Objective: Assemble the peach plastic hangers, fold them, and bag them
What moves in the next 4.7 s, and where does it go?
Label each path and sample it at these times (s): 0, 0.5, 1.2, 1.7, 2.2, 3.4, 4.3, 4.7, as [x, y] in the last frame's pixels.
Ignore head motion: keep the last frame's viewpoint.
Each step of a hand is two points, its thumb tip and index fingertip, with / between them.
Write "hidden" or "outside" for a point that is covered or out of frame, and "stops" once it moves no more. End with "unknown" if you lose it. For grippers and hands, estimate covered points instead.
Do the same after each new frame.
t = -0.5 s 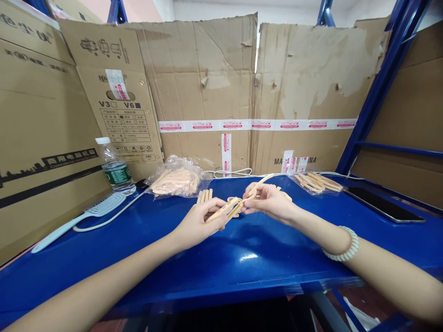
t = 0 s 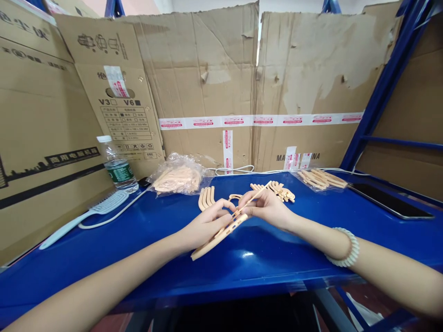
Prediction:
peach plastic hanger arm: [211, 242] [210, 257] [208, 237] [205, 231] [210, 230] [215, 209] [204, 198] [207, 202]
peach plastic hanger arm: [222, 235] [221, 255] [217, 236] [223, 235] [229, 232] [253, 204] [256, 196] [257, 197]
peach plastic hanger hook: hidden hidden hidden [217, 228] [222, 226] [229, 203] [215, 191] [219, 195]
small peach hanger extension piece: [255, 196] [263, 230] [273, 165] [286, 177] hidden hidden hidden hidden
left hand: [237, 214]/[236, 215] [233, 223]/[227, 236] [236, 214]/[236, 231] [230, 205]/[236, 213] [228, 207]/[234, 205] [223, 197]/[221, 207] [204, 189]/[210, 192] [208, 193]/[214, 193]
right hand: [240, 212]/[240, 209] [243, 224]/[241, 229] [268, 180]/[264, 182] [294, 188]/[284, 174] unknown

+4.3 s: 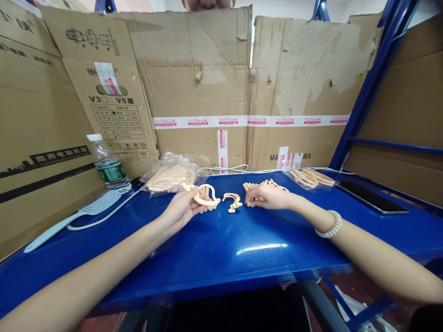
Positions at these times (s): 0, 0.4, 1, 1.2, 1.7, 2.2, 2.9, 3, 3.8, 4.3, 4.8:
peach plastic hanger arm: [198, 197] [201, 201] [211, 206] [212, 206] [218, 211] [217, 215] [205, 218] [204, 219] [200, 231] [199, 219] [209, 218]
peach plastic hanger hook: [209, 190] [213, 193] [224, 201] [225, 201] [232, 209] [238, 220] [219, 243] [211, 241] [210, 246] [218, 227] [225, 211]
small peach hanger extension piece: hidden hidden hidden hidden [219, 192] [224, 194] [250, 210] [251, 217] [231, 209] [274, 174] hidden
left hand: [199, 188]/[204, 191] [202, 192]/[209, 192] [218, 201]/[220, 201] [220, 201]/[221, 204] [225, 205]/[227, 207] [225, 206]/[226, 202] [217, 206]/[223, 196] [217, 211]/[225, 199] [220, 211]/[216, 221] [220, 195]/[215, 208] [211, 192]/[212, 198]
right hand: [250, 204]/[247, 208] [250, 202]/[246, 203] [243, 198]/[230, 198] [246, 194]/[234, 195] [243, 209]/[232, 212] [238, 209]/[225, 197] [235, 196]/[236, 197] [232, 204]/[232, 209] [230, 205]/[238, 215] [274, 174]/[271, 178] [246, 200]/[234, 189]

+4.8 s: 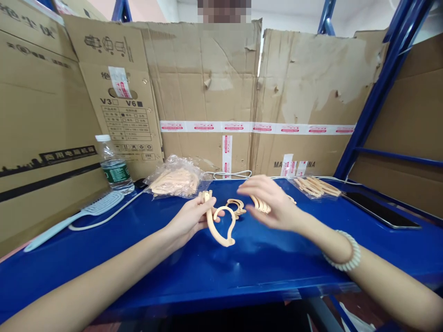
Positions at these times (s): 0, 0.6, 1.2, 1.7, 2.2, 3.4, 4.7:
peach plastic hanger arm: [213, 224] [224, 212] [215, 223] [203, 209] [199, 206] stops
peach plastic hanger hook: [229, 218] [240, 204] [240, 215] [248, 203] [243, 196] [243, 202] [243, 204]
left hand: [216, 198]/[216, 203] [226, 216]/[228, 208] [230, 237]/[222, 239] [211, 219]/[212, 217] [193, 211]/[208, 215] [199, 206]/[205, 201] [224, 229]/[225, 206]
right hand: [252, 207]/[240, 195] [235, 233]/[237, 226] [231, 242]/[239, 238] [239, 208]/[239, 211] [239, 210]/[235, 207] [240, 209]/[232, 199] [240, 212]/[232, 201]

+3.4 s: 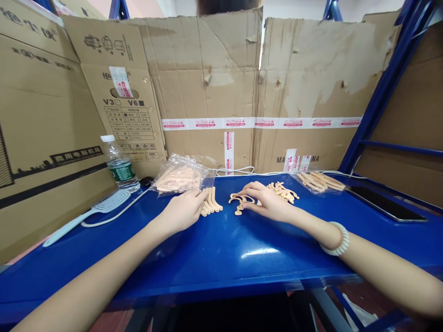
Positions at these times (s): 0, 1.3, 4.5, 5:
left hand: [203, 203]/[209, 198] [228, 225]/[228, 202] unknown
right hand: [243, 206]/[235, 196] [243, 208]/[235, 198] [292, 176]/[287, 177] [288, 176]/[290, 173]

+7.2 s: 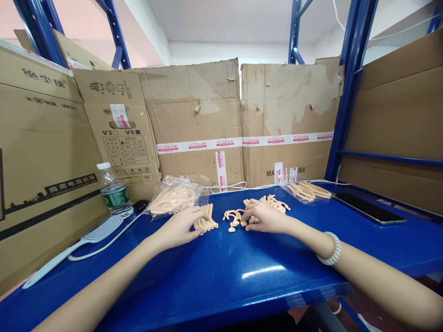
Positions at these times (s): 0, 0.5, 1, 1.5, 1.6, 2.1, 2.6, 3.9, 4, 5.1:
peach plastic hanger arm: [197, 220] [197, 221] [196, 222] [198, 218] [199, 219] [204, 211] [215, 222] [204, 241] [203, 243] [206, 250]
peach plastic hanger hook: [244, 216] [243, 212] [242, 200] [248, 193] [247, 194] [241, 202] [235, 209] [234, 218] [234, 218] [236, 222]
left hand: [202, 227]/[209, 222] [195, 229]/[201, 231] [196, 230]/[201, 233] [197, 229]/[199, 235] [196, 228]/[198, 235] [202, 222]/[206, 226] [221, 238]/[219, 216] [224, 242]/[217, 248] [225, 243]/[218, 249] [227, 245]/[220, 253]
right hand: [246, 228]/[242, 225] [241, 217]/[240, 218] [245, 199]/[244, 200] [249, 191]/[249, 192] [249, 191]/[249, 192] [249, 193]/[247, 194] [242, 202]/[238, 211] [230, 234]/[229, 238] [230, 235]/[230, 238] [228, 240]/[232, 239]

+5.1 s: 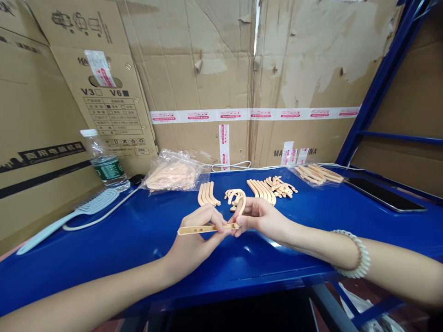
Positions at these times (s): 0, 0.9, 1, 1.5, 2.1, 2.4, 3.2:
peach plastic hanger arm: [206, 229] [207, 222] [205, 218] [203, 209] [189, 204] [192, 205] [196, 204]
peach plastic hanger arm: [253, 189] [253, 189] [253, 189] [253, 189] [248, 187] [246, 186] [257, 171]
peach plastic hanger hook: [239, 202] [242, 203] [243, 202] [233, 197] [216, 190] stops
left hand: [229, 226]/[221, 235] [229, 225]/[221, 233] [230, 222]/[220, 226] [232, 223]/[225, 220] [218, 210]/[218, 204] [217, 212]/[219, 206] [224, 213]/[220, 208]
right hand: [232, 222]/[235, 220] [231, 221]/[239, 219] [231, 219]/[238, 218] [230, 215]/[229, 213] [231, 209]/[229, 201] [232, 192]/[231, 187] [263, 169]/[259, 168]

